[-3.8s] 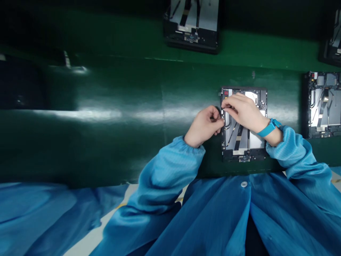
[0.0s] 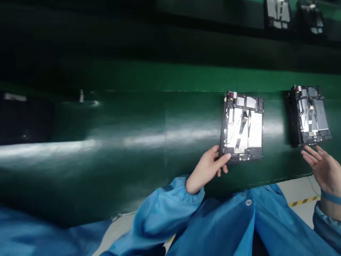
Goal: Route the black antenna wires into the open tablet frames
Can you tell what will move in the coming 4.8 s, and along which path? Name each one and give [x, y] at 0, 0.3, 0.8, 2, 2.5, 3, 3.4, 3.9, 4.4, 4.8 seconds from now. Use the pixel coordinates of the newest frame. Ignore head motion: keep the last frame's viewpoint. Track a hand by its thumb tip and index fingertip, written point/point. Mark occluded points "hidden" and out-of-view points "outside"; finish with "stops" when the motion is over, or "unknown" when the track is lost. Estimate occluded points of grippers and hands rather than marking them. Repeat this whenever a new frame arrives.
open tablet frame: [243, 127] [243, 134] [243, 134] [243, 134] [243, 134] [237, 139] [237, 139] [241, 139] stops
left hand: [232, 154]/[227, 153] [225, 153]/[224, 150] [228, 146]/[228, 145] [224, 124]/[220, 121] [223, 118]/[223, 122] [219, 119]/[218, 122] [240, 134]/[228, 132] [238, 134]/[237, 130] [230, 129]/[229, 132] [227, 132]/[226, 133]
right hand: [315, 150]/[313, 147] [272, 137]/[273, 131] [232, 100]/[234, 103] [243, 126]/[241, 130] [245, 127]/[243, 129] [245, 131]/[243, 131] [250, 122]/[244, 121] [255, 126]/[256, 124] stops

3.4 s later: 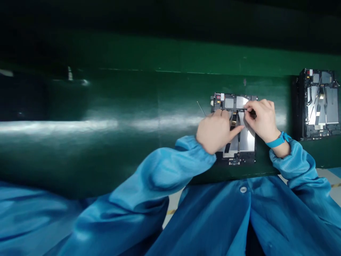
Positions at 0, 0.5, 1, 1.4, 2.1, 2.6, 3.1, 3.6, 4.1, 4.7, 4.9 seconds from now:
left hand: [238, 123]/[226, 121] [236, 123]/[235, 119] [228, 117]/[228, 120] [225, 121]/[224, 122] [244, 114]/[246, 115] [245, 110]/[246, 114] [251, 108]/[252, 110] [250, 106]/[250, 108] [238, 99]/[240, 91] [211, 132]/[217, 128] [211, 132]/[199, 107]
right hand: [250, 112]/[244, 110] [256, 116]/[256, 114] [256, 116]/[259, 115] [256, 117]/[259, 115] [256, 115]/[260, 113] [256, 115]/[262, 112] [256, 108]/[262, 105] [253, 110]/[259, 105] [256, 107]/[262, 100] [217, 140]/[216, 139] [227, 136]/[225, 139]

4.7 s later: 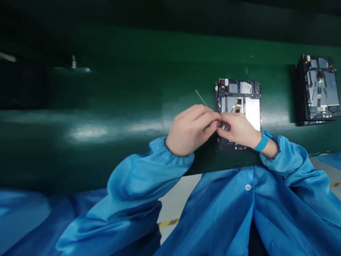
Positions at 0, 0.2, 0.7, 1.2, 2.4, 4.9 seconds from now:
open tablet frame: [319, 88] [319, 88] [319, 88] [319, 88] [319, 88] [314, 93]
left hand: [213, 118]/[218, 115] [213, 119]/[202, 92] [221, 128]/[215, 108] [221, 118]/[210, 111] [219, 110]/[209, 104] [185, 96]/[178, 82]
right hand: [218, 128]/[217, 128] [228, 124]/[226, 128] [224, 108]/[222, 113] [223, 106]/[218, 111] [218, 100]/[214, 103] [321, 93]/[328, 93]

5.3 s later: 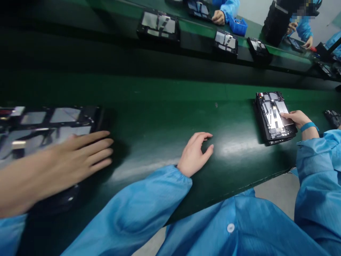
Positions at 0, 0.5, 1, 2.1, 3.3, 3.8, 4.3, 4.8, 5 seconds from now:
open tablet frame: [276, 115] [267, 118] [211, 148] [212, 151] stops
left hand: [211, 145]/[212, 138] [210, 139]/[210, 132] [204, 162]/[187, 138] [177, 157]/[169, 138] [186, 139]/[184, 137] [186, 133]/[184, 135] [202, 142]/[200, 136] [210, 131]/[213, 129] [217, 130]/[217, 132]
right hand: [276, 115]/[285, 117] [272, 115]/[276, 110] [217, 151]/[229, 128] [208, 127]/[203, 128] [208, 140]/[202, 140] [209, 139]/[204, 138] [221, 129]/[214, 128] [226, 129]/[228, 126] [226, 129]/[228, 127]

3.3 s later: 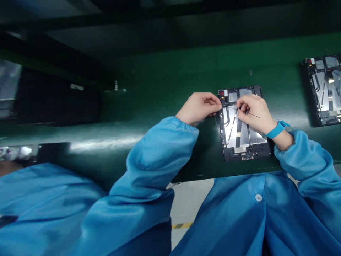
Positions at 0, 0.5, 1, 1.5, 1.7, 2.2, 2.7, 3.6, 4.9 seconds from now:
left hand: [222, 109]/[220, 107] [221, 103]/[220, 105] [236, 113]/[234, 107] [244, 103]/[246, 100] [251, 102]/[251, 103] [251, 100]/[251, 102] [253, 96]/[254, 97] [253, 97]/[254, 99] [214, 128]/[220, 122]
right hand: [242, 111]/[236, 111] [243, 110]/[238, 109] [255, 100]/[248, 98] [260, 100]/[263, 98] [261, 101]/[264, 99] [262, 101]/[269, 97] [256, 94]/[258, 89] [257, 101]/[260, 93] [222, 131]/[219, 133]

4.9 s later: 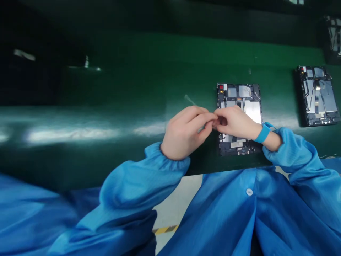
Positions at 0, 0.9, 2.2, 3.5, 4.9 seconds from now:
open tablet frame: [334, 40] [334, 40] [334, 40] [334, 40] [284, 36]
left hand: [211, 123]/[217, 117] [220, 133]/[214, 114] [218, 118]/[213, 107] [223, 102]/[211, 95] unknown
right hand: [218, 126]/[215, 128] [220, 114]/[216, 117] [219, 106]/[213, 109] [225, 98]/[216, 93] [293, 50]/[294, 51]

